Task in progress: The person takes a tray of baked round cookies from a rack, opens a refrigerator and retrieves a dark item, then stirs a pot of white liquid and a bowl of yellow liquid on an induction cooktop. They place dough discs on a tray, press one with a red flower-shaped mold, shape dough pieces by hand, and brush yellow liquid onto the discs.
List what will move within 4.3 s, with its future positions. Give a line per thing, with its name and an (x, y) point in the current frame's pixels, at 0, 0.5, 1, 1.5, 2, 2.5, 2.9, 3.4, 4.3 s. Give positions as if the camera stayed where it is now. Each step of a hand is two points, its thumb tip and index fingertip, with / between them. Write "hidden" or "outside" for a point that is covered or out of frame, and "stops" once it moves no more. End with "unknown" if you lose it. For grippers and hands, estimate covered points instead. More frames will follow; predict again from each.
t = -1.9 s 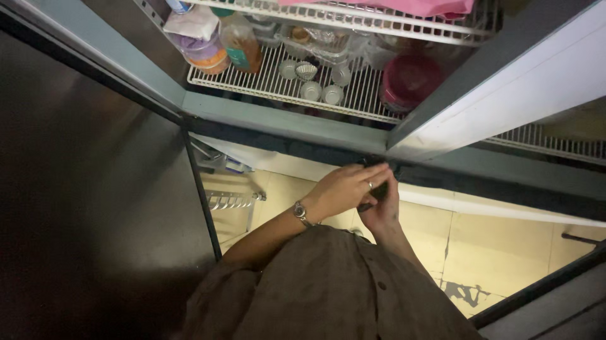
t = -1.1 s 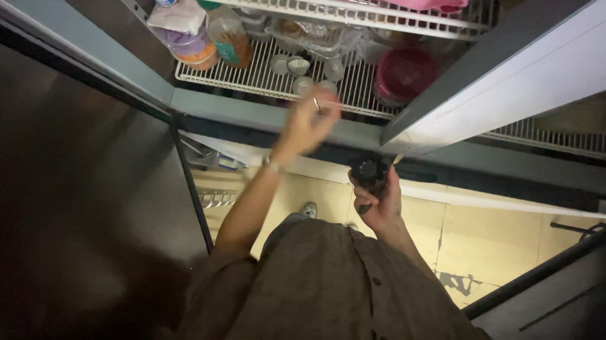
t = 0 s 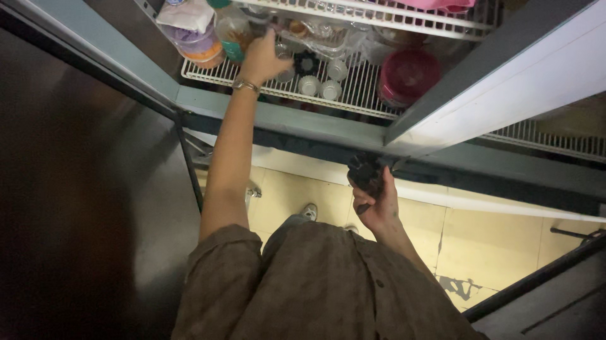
dark red flower-shaped mold: (365, 173) (362, 173) (361, 174) (365, 172) (371, 174) (367, 188) (367, 237) (390, 321) (514, 321)
small fluted metal tart tins: (311, 75) (306, 76) (320, 77) (337, 71) (325, 62) (305, 67) (274, 104) (315, 284) hidden
palette knife with dark handle: (379, 188) (374, 188) (371, 192) (376, 191) (380, 190) (383, 201) (386, 235) (410, 313) (538, 322)
left-hinged refrigerator door: (90, 189) (90, 189) (90, 189) (90, 189) (90, 189) (90, 189) (90, 189) (90, 189) (429, 143)
right-hinged refrigerator door: (554, 302) (554, 302) (554, 302) (554, 302) (554, 302) (554, 302) (554, 302) outside (588, 255)
left hand: (299, 58)/(281, 27) (299, 75)/(285, 50) (320, 85)/(306, 61) (345, 82)/(340, 63) (340, 78)/(337, 63) (320, 72)/(310, 51) (300, 97)/(280, 80) (329, 274)/(330, 287) (385, 298)/(386, 307)
right hand: (387, 166)/(358, 164) (382, 166)/(354, 167) (383, 168)/(357, 166) (388, 166)/(360, 164) (394, 166)/(366, 164) (396, 188)/(374, 185) (397, 238)/(368, 224) (411, 323)/(389, 325) (563, 339)/(536, 321)

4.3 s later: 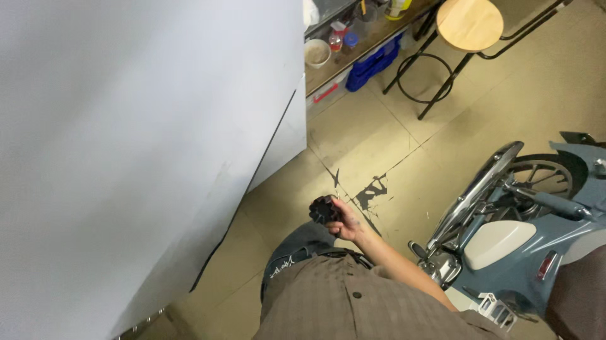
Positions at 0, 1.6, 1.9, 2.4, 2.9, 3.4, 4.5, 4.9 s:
dark red flower-shaped mold: (324, 210) outside outside outside outside outside stops
palette knife with dark handle: (335, 194) hidden hidden outside outside stops
left-hinged refrigerator door: (123, 161) outside outside outside outside (258, 5) (261, 133) (261, 133)
left hand: (230, 295)/(235, 302) outside outside outside outside outside (426, 0)/(413, 8) outside
right hand: (333, 195)/(313, 201) outside outside outside outside outside outside outside

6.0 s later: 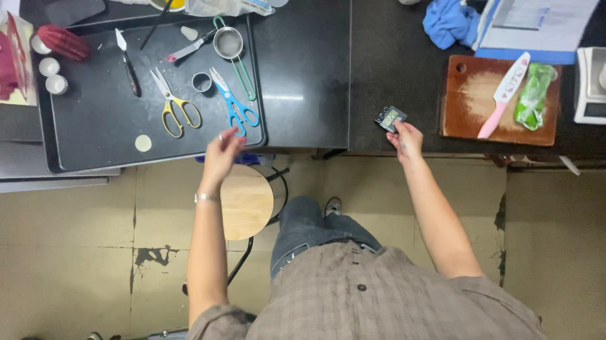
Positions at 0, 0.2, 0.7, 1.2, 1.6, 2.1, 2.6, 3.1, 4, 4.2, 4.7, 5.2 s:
small black digital timer: (391, 119) (384, 100) (378, 97) (378, 97) (378, 97) (378, 97) (378, 97) (378, 97) (378, 97) (378, 97) (378, 97) hidden
steel mixing bowl: (169, 3) (169, 3) outside outside (462, 102) outside outside outside outside stops
thin black brush: (155, 25) (155, 25) (143, 8) outside (406, 73) (600, 86) outside outside outside stops
left hand: (244, 126)/(245, 113) (192, 9)/(196, 8) outside outside (437, 90)/(432, 99) outside/(602, 116) outside outside outside outside stops
right hand: (392, 105)/(389, 108) (391, 85)/(388, 86) (394, 82)/(391, 83) (405, 109)/(402, 106) (475, 186)/(468, 181) outside outside outside outside outside outside outside

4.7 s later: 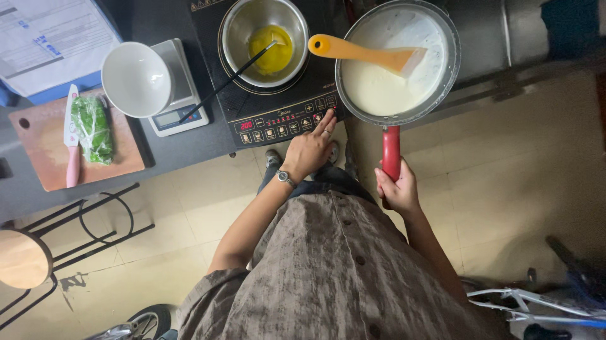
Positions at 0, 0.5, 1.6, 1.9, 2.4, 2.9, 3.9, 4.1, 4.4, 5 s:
red saucepan: (398, 62) (394, 68) (390, 69) (392, 73) (382, 75) (374, 74) (387, 81) stops
orange silicone spatula: (365, 54) (363, 61) (361, 67) (390, 93) (368, 89) (340, 90) (312, 99) (322, 104) (354, 114) (379, 134)
left hand: (332, 147)/(333, 119) (328, 147)/(333, 120) (333, 72)/(329, 64) (366, 119)/(366, 106) (329, 106)/(326, 104) (284, 104)/(284, 109) (275, 119)/(270, 122) (293, 130)/(286, 128) (340, 158)/(341, 151) (366, 181)/(374, 174)
right hand: (378, 171)/(382, 163) (374, 173)/(381, 168) (374, 175)/(382, 170) (372, 175)/(379, 174) (369, 177)/(377, 171) (365, 176)/(375, 170) (371, 182)/(380, 177) (371, 183)/(380, 177) (372, 183)/(380, 174) (369, 187)/(380, 174)

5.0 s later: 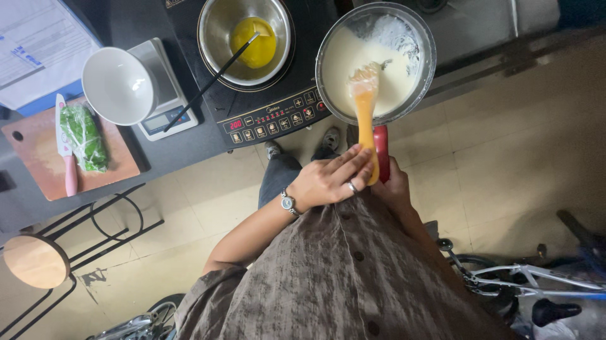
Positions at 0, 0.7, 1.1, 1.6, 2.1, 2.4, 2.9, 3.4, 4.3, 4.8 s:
steel mixing bowl: (245, 40) (245, 40) (245, 40) (260, 28) (263, 26) (269, 21) stops
red saucepan: (376, 64) (387, 58) (393, 52) (400, 44) (395, 46) (393, 45) (393, 47) (391, 49) (380, 16) (382, 15)
orange silicone spatula: (365, 123) (400, 124) (393, 120) (402, 114) (395, 115) (392, 114) (388, 114) (387, 114) (391, 83) (395, 82)
left hand: (358, 171)/(365, 164) (387, 170)/(411, 159) (348, 154)/(339, 147) (253, 54)/(257, 58) (246, 57)/(250, 56) (241, 75)/(253, 90) (230, 103)/(242, 116) (228, 120)/(227, 128) (240, 114)/(243, 123) (255, 63)/(255, 58)
right hand: (367, 175)/(377, 160) (394, 145)/(406, 138) (380, 161)/(386, 158) (387, 156)/(389, 157) (377, 159)/(380, 151) (371, 158)/(376, 150) (365, 157)/(370, 150) (362, 155)/(367, 149) (377, 132)/(380, 124) (381, 130)/(385, 123)

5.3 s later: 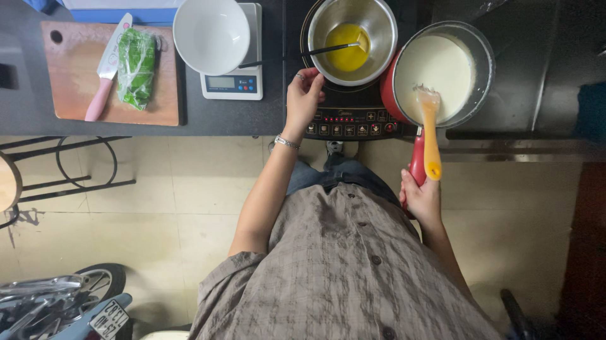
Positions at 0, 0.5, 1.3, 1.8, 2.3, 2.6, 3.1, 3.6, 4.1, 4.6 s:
steel mixing bowl: (352, 41) (353, 40) (353, 42) (352, 42) (352, 43) (352, 44) (352, 44) (352, 42) (353, 43) (312, 57)
thin black brush: (299, 55) (299, 55) (299, 55) (299, 55) (299, 55) (299, 55) (299, 55) (299, 55) (299, 55) (261, 86)
red saucepan: (440, 75) (440, 74) (441, 76) (440, 76) (440, 76) (440, 77) (440, 77) (440, 77) (441, 78) (427, 61)
orange silicone spatula: (430, 133) (428, 132) (430, 134) (429, 134) (428, 135) (428, 135) (429, 136) (429, 135) (429, 136) (420, 121)
left hand: (324, 66)/(325, 64) (324, 58)/(322, 59) (327, 60)/(324, 61) (325, 57)/(323, 59) (323, 57)/(320, 57) (324, 59)/(316, 53) (324, 61)/(313, 51) (323, 58)/(319, 57) (323, 56)/(321, 59) (281, 78)/(279, 81)

